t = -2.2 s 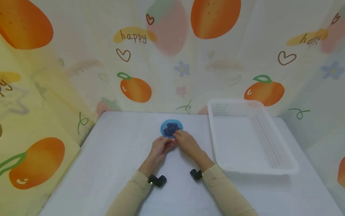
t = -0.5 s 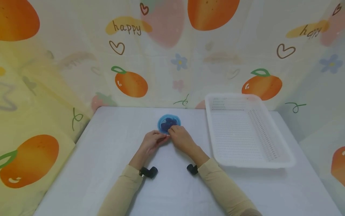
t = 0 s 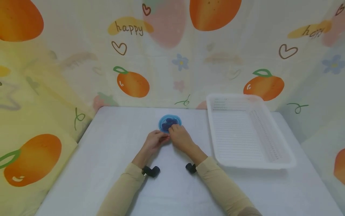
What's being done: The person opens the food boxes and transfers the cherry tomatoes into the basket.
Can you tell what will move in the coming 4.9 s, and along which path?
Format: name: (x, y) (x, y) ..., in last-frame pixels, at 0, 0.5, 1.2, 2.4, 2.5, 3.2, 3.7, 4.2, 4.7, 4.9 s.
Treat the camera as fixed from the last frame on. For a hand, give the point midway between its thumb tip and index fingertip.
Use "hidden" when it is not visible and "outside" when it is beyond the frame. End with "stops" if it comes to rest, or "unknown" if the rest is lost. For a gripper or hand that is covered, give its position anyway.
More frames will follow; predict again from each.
blue plastic lid: (170, 124) (169, 124) (169, 124) (167, 124) (167, 124) (163, 120) stops

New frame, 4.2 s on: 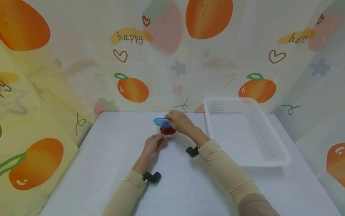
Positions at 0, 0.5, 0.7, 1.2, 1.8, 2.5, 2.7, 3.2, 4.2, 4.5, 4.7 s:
blue plastic lid: (164, 122) (164, 123) (164, 121) (168, 114) (178, 112) (187, 117) (187, 119) (187, 121) (186, 122) (185, 126) (185, 128)
right hand: (163, 120) (164, 119) (164, 117) (168, 110) (178, 104) (186, 107) (186, 109) (185, 110) (185, 115) (183, 118) (184, 120)

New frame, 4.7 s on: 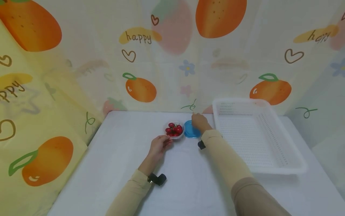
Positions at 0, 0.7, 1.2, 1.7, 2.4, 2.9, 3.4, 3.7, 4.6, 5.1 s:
red cherry tomato: hidden hidden hidden hidden hidden hidden hidden hidden (174, 124) (178, 118)
right hand: (192, 121) (191, 118) (186, 113) (179, 115) (173, 126) (174, 131) (173, 131) (173, 131) (171, 127) (174, 121)

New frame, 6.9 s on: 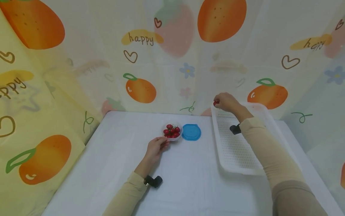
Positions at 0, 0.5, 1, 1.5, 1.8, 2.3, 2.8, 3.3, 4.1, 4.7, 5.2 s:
red cherry tomato: (216, 103) (221, 111) (221, 119) (220, 120) (224, 119) stops
right hand: (211, 104) (217, 113) (217, 120) (216, 119) (218, 116) (216, 109) (205, 109) (192, 110) (170, 121) (164, 131) (162, 132)

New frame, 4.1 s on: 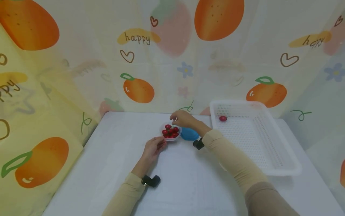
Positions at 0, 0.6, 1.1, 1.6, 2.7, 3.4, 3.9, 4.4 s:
red cherry tomato: (164, 132) (164, 132) (164, 132) (164, 132) (178, 115) (194, 105) (208, 100) (220, 105)
right hand: (168, 122) (162, 131) (161, 132) (160, 133) (173, 115) (190, 106) (204, 100) (216, 106)

